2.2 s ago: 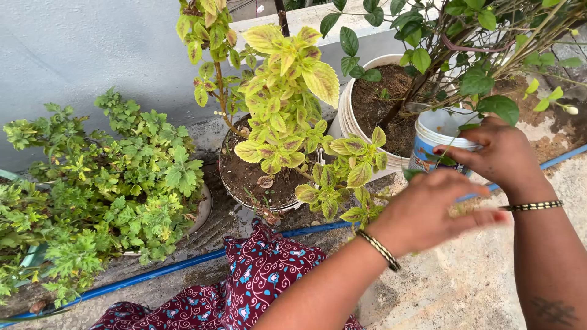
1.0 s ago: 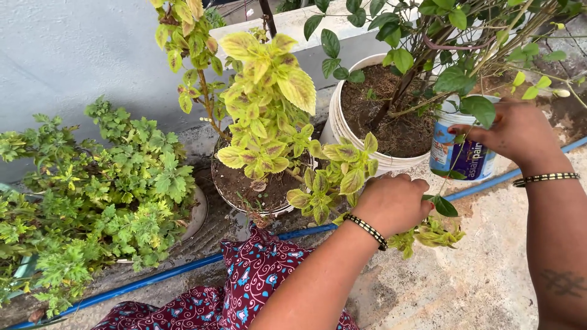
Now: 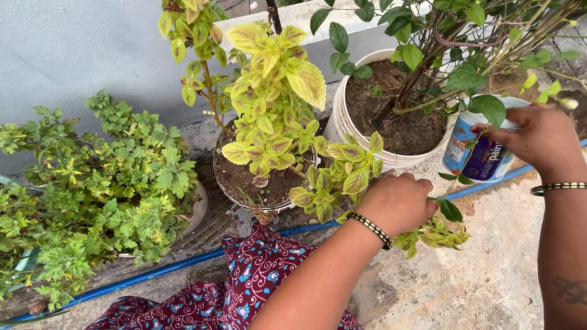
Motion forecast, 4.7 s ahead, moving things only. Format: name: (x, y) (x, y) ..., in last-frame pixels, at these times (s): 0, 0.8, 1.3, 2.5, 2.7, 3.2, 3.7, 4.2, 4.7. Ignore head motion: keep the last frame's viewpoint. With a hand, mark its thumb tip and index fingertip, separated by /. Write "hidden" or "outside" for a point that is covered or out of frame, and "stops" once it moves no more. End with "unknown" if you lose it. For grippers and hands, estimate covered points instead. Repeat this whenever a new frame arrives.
small blue and white paint tub: (482, 142) (481, 153) (537, 159) (183, 149) (202, 133) (211, 127) (187, 124) (183, 129) (181, 136)
left hand: (433, 206)/(420, 194) (387, 158)/(398, 135) (436, 134)/(433, 111) (103, 187)/(119, 133) (127, 159)/(126, 111) (159, 152)/(164, 116) (111, 146)/(161, 122) (104, 141)/(158, 118) (105, 149)/(156, 128)
right hand: (489, 132)/(510, 128) (475, 149)/(496, 137) (524, 177)/(559, 172) (253, 88)/(239, 63) (271, 82)/(256, 65) (306, 75)/(292, 65) (279, 83)/(292, 64) (274, 96)/(291, 72) (273, 101)/(287, 79)

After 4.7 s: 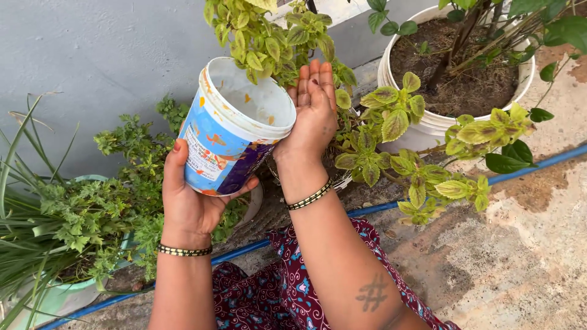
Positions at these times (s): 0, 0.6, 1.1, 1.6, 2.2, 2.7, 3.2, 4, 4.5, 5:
left hand: (177, 142)/(214, 124) (175, 141)/(201, 117) (170, 143)/(173, 122) (175, 140)/(187, 116) (178, 139)/(203, 121) (177, 139)/(190, 118) (178, 139)/(191, 117) (177, 137)/(196, 117) (177, 137)/(201, 121) (177, 138)/(206, 123)
right hand: (315, 84)/(326, 61) (306, 84)/(318, 61) (307, 85)/(315, 64) (306, 85)/(317, 64) (305, 85)/(317, 63) stops

